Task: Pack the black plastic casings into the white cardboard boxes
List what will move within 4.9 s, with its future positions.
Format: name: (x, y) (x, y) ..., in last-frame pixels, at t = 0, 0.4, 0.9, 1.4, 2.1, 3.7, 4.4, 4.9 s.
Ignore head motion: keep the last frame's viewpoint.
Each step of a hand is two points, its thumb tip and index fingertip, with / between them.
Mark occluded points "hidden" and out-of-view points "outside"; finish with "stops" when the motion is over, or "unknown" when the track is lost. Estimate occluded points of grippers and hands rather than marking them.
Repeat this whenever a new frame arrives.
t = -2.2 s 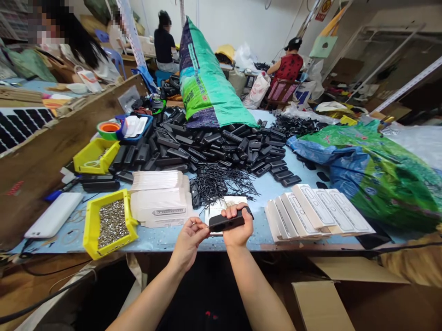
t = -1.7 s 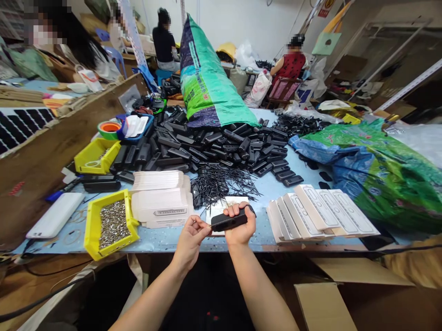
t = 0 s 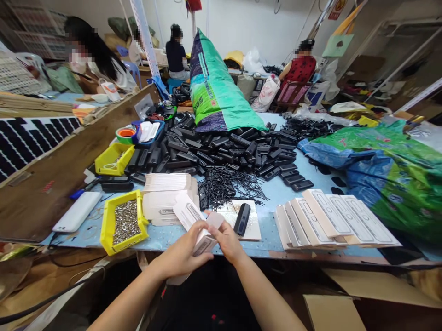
black plastic casing: (242, 219) (242, 219) (240, 224) (186, 242) hidden hidden hidden hidden
white cardboard box: (202, 243) (196, 249) (188, 229) (187, 240) (196, 229) hidden hidden hidden
left hand: (206, 250)/(207, 224) (212, 245)/(202, 207) (177, 223)/(180, 217) (192, 247)/(184, 225) (202, 239)/(193, 211) (137, 218)/(135, 224) (145, 219)/(146, 216) (205, 225)/(205, 222)
right hand: (214, 226)/(208, 215) (212, 237)/(203, 224) (235, 224)/(242, 209) (219, 214)/(214, 206) (228, 200)/(229, 193) (318, 183)/(318, 180) (250, 185)/(252, 178) (228, 219)/(228, 215)

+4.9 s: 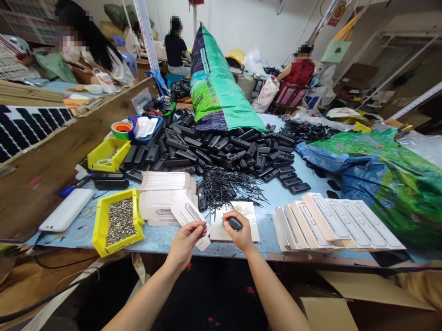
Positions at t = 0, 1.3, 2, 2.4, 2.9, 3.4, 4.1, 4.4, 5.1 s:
black plastic casing: (235, 223) (245, 226) (243, 221) (243, 221) (243, 221) (245, 228) (194, 218) (181, 213) hidden
white cardboard box: (188, 214) (190, 217) (185, 256) (190, 244) (192, 258) (184, 238) (181, 229) (178, 240) (197, 228)
left hand: (205, 225)/(205, 222) (212, 237)/(210, 226) (196, 248)/(201, 234) (196, 254)/(200, 234) (213, 249)/(203, 208) (176, 222)/(177, 212) (188, 234)/(181, 215) (183, 228)/(175, 211) (202, 235)/(199, 219)
right hand: (229, 219)/(229, 216) (250, 214)/(249, 220) (196, 241)/(194, 223) (212, 230)/(209, 225) (209, 242)/(201, 229) (240, 229)/(237, 221) (202, 208)/(198, 211) (205, 216)/(204, 219) (204, 217)/(202, 208)

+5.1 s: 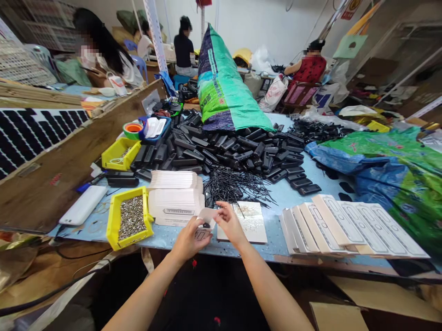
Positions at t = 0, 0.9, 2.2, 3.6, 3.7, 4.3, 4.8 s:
black plastic casing: hidden hidden hidden (232, 224) (232, 222) (253, 223) (251, 220)
white cardboard box: (203, 228) (310, 211) (335, 221) stops
white cardboard box: hidden hidden (178, 212) (178, 212) (178, 212) (178, 215) (190, 208)
left hand: (208, 235)/(205, 219) (171, 204)/(163, 190) (263, 231)/(261, 207) (212, 232)/(212, 229) (214, 233)/(212, 229) (184, 227)/(184, 211) (184, 228)/(189, 226)
right hand: (211, 217)/(208, 208) (305, 224)/(316, 202) outside (243, 206)/(240, 201) (247, 204)/(242, 208) (246, 219)/(250, 221) (254, 213)/(255, 208)

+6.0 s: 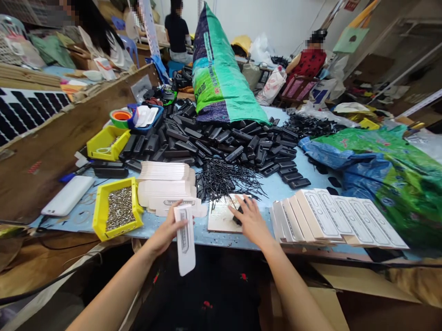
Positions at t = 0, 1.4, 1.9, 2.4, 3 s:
white cardboard box: hidden (204, 214) (202, 220) (198, 223) (322, 213)
right hand: (238, 220)/(225, 210) (228, 193)/(224, 188) (207, 211)/(203, 202) (193, 241)/(205, 205) (272, 186)/(273, 181)

